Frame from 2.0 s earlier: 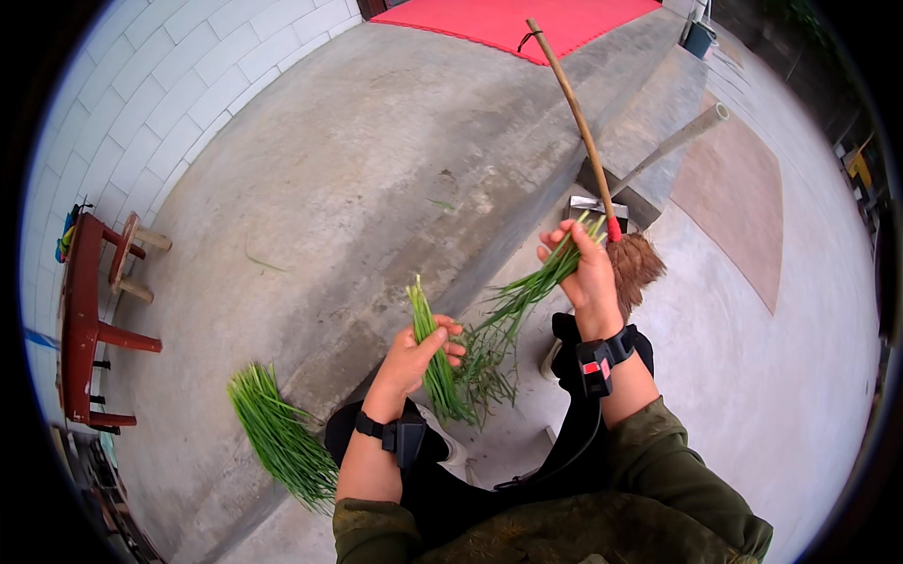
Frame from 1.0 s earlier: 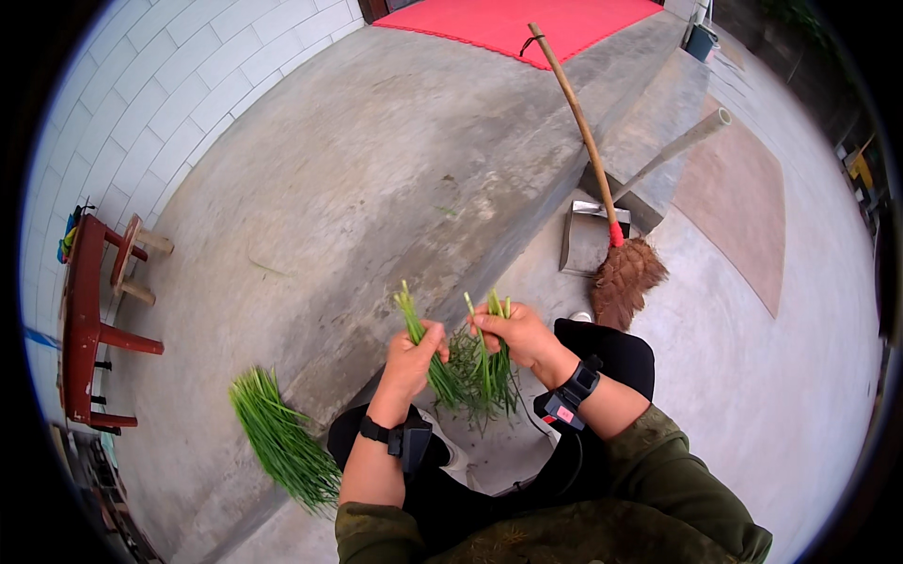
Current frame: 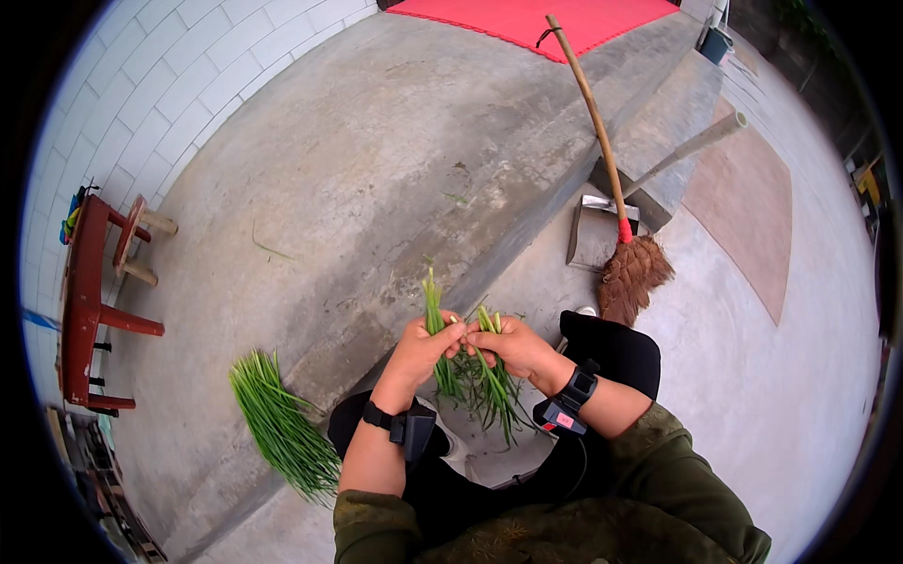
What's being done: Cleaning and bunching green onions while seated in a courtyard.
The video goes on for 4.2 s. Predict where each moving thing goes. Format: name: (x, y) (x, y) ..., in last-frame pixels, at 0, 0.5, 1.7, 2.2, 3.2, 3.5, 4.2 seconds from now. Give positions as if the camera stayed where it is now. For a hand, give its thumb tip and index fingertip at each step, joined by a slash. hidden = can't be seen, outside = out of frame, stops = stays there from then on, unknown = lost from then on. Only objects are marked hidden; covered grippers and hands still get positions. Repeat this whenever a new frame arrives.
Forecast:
large bunch of green onions: (492, 364) (500, 350) (496, 344) (518, 317) (498, 340) (516, 318) (497, 335)
small bunch of green onions: (437, 336) (429, 333) (452, 340) (444, 342) (455, 342) (441, 340) (452, 344)
left hand: (462, 322)/(461, 321) (446, 311)/(446, 309) (471, 320)/(476, 317) (456, 315)/(464, 309) (478, 331)/(481, 327) (446, 305)/(462, 304) (447, 302)/(472, 313)
right hand: (469, 334)/(463, 339) (484, 314)/(478, 315) (486, 295)/(484, 300) (527, 262)/(524, 263) (486, 295)/(485, 296) (522, 262)/(518, 263) (497, 288)/(488, 289)

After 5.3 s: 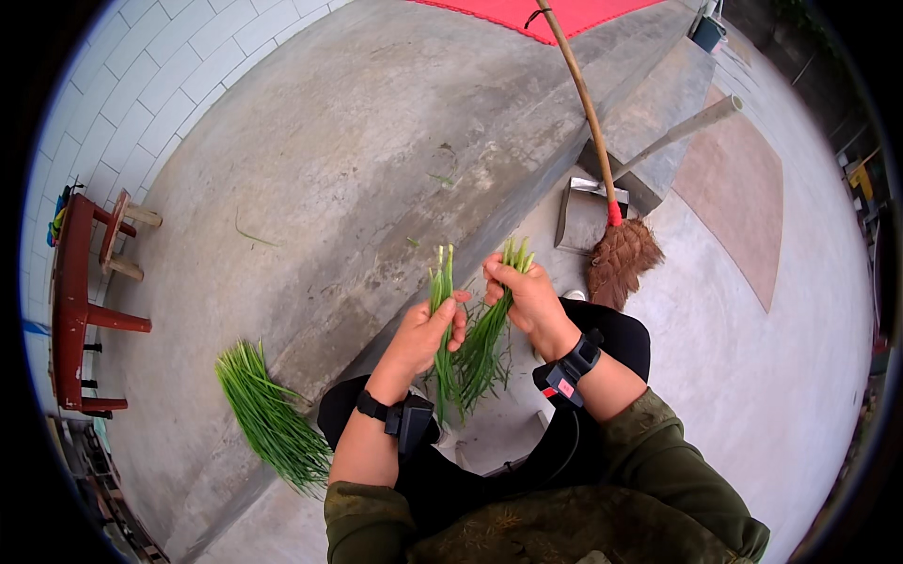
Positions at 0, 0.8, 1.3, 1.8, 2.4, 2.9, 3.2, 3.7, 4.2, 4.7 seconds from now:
large bunch of green onions: (495, 312) (500, 309) (480, 350) (482, 320) (487, 320) (480, 329) (479, 322) (543, 275) (519, 299) (488, 337)
small bunch of green onions: (442, 327) (425, 317) (426, 312) (437, 313) (449, 332) (449, 330) (426, 317) (388, 315) (413, 312) (432, 309)
left hand: (453, 297)/(467, 296) (428, 285)/(447, 288) (447, 293)/(449, 297) (449, 292)/(457, 293) (453, 295)/(469, 297) (443, 283)/(466, 297) (395, 270)/(424, 301) (356, 268)/(379, 302) (400, 269)/(416, 299) (451, 291)/(456, 287)
right hand: (492, 258)/(490, 260) (505, 256)/(494, 254) (458, 310)/(457, 312) (483, 272)/(475, 282) (481, 272)/(479, 272) (476, 276)/(470, 284) (485, 268)/(483, 272) (582, 215)/(578, 217) (518, 246)/(517, 247) (467, 300)/(466, 299)

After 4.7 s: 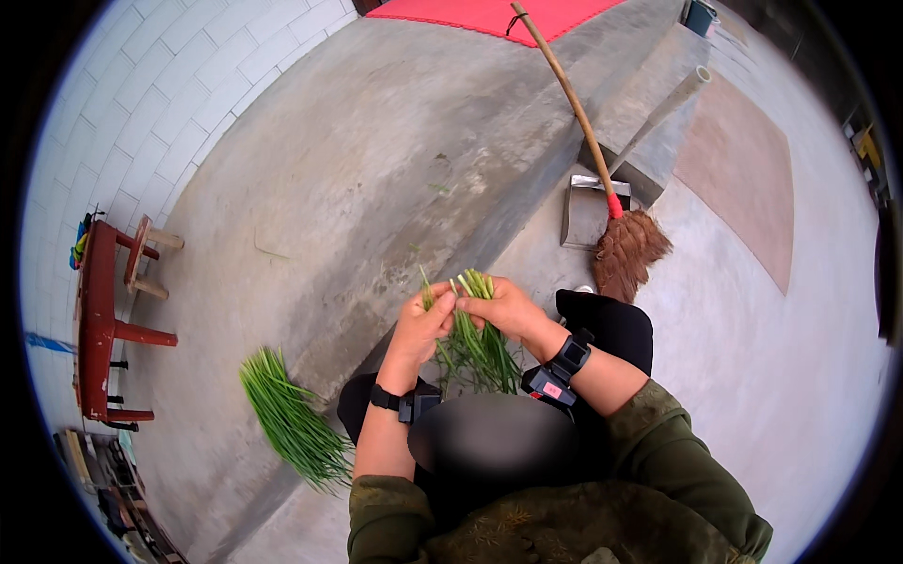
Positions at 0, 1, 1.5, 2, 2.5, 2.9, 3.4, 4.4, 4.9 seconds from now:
large bunch of green onions: (483, 329) (482, 329) (511, 274) (522, 266) (527, 257) (507, 292) (497, 312) (583, 303) (589, 311)
small bunch of green onions: (430, 306) (372, 303) (386, 311) (409, 316) (420, 311) (422, 300) hidden hidden hidden
left hand: (446, 287)/(452, 284) (379, 274)/(382, 285) (397, 290)/(404, 306) (428, 295)/(433, 298) (430, 291)/(445, 295) (442, 281)/(447, 267) (469, 277)/(467, 261) (465, 363)/(467, 331) (356, 331)/(374, 338)
right hand: (460, 295)/(460, 295) (462, 301)/(462, 292) (534, 209)/(531, 205) (557, 201)/(553, 197) (560, 196)/(554, 190) (486, 256)/(478, 253) (481, 260)/(478, 260) (658, 241)/(650, 235) (684, 253)/(677, 244)

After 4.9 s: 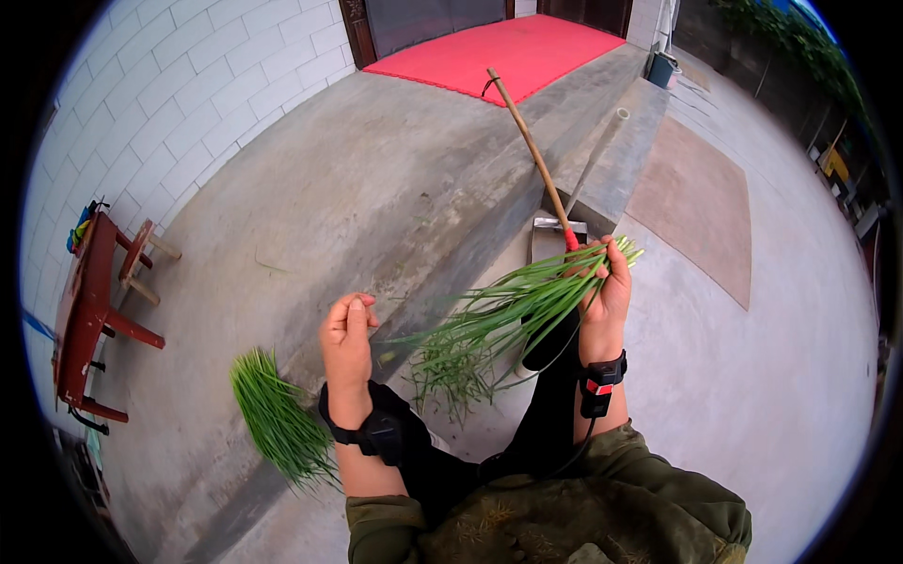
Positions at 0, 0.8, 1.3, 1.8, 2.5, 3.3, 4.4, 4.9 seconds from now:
left hand: (362, 299)/(375, 306) (477, 309)/(479, 287) (427, 275)/(431, 270) (415, 309)/(414, 296) (466, 312)/(463, 301) (386, 284)/(394, 278) (482, 310)/(479, 303) (406, 289)/(413, 295)
right hand: (612, 239)/(606, 233) (600, 245)/(595, 242) (600, 243)/(595, 241) (612, 244)/(605, 243) (599, 252)/(594, 251) (614, 251)/(608, 249) (584, 247)/(578, 249) (606, 235)/(597, 230)

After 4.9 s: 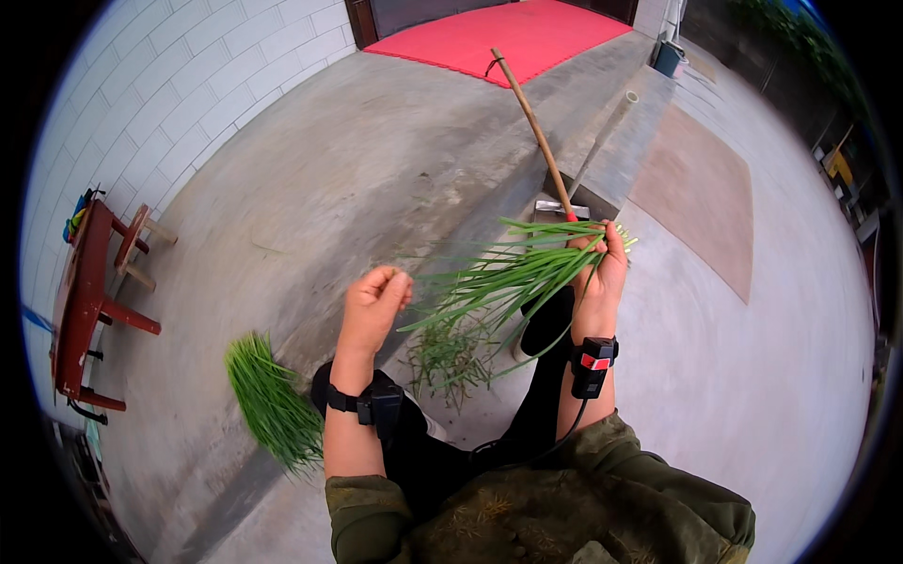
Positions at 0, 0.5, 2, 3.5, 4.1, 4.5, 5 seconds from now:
large bunch of green onions: (533, 268) (539, 278) (528, 286) (539, 253) (549, 260) (548, 263) (545, 267)
left hand: (401, 272)/(409, 278) (440, 299)/(438, 302) (444, 316)/(441, 316) (439, 326)/(442, 318) (402, 273)/(400, 252) (431, 257)/(434, 253) (421, 266)/(421, 251)
right hand: (610, 220)/(601, 215) (612, 223)/(602, 218) (590, 235)/(586, 235) (612, 214)/(606, 219) (633, 215)/(626, 215) (624, 215)/(618, 216) (619, 214)/(612, 215)

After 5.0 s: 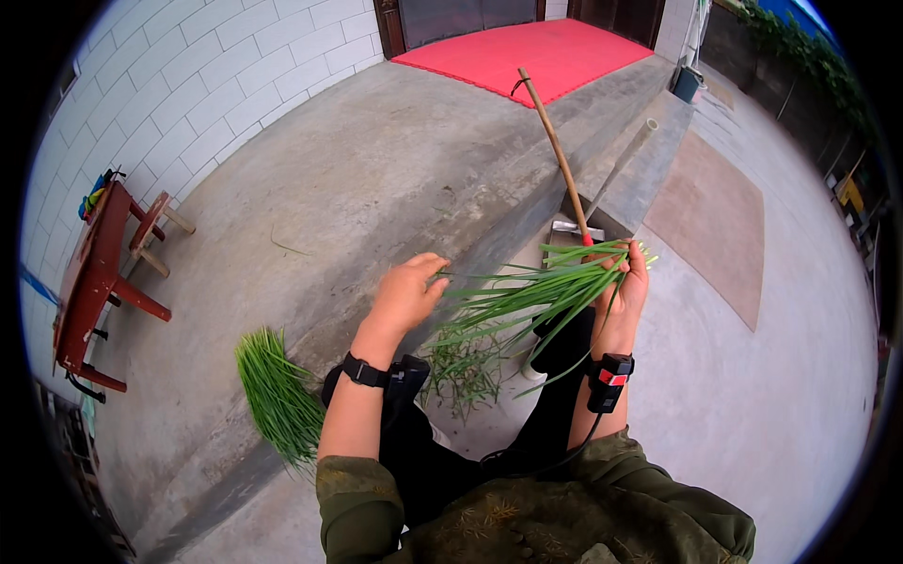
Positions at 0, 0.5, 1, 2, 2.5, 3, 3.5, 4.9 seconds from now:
large bunch of green onions: (562, 285) (553, 282) (547, 274) (552, 278) (548, 276) (545, 276) (563, 279) (565, 281)
left hand: (443, 276)/(444, 262) (409, 256)/(417, 263) (439, 318)/(441, 316) (451, 308)/(450, 301) (422, 301)/(426, 301) (473, 302)/(471, 287) (480, 338)/(484, 332) (427, 340)/(426, 334)
right hand: (635, 238)/(628, 238) (629, 239)/(618, 237) (620, 242)/(610, 237) (617, 244)/(609, 248) (620, 244)/(610, 247) (615, 242)/(606, 239) (617, 254)/(614, 259) (606, 249)/(596, 250)

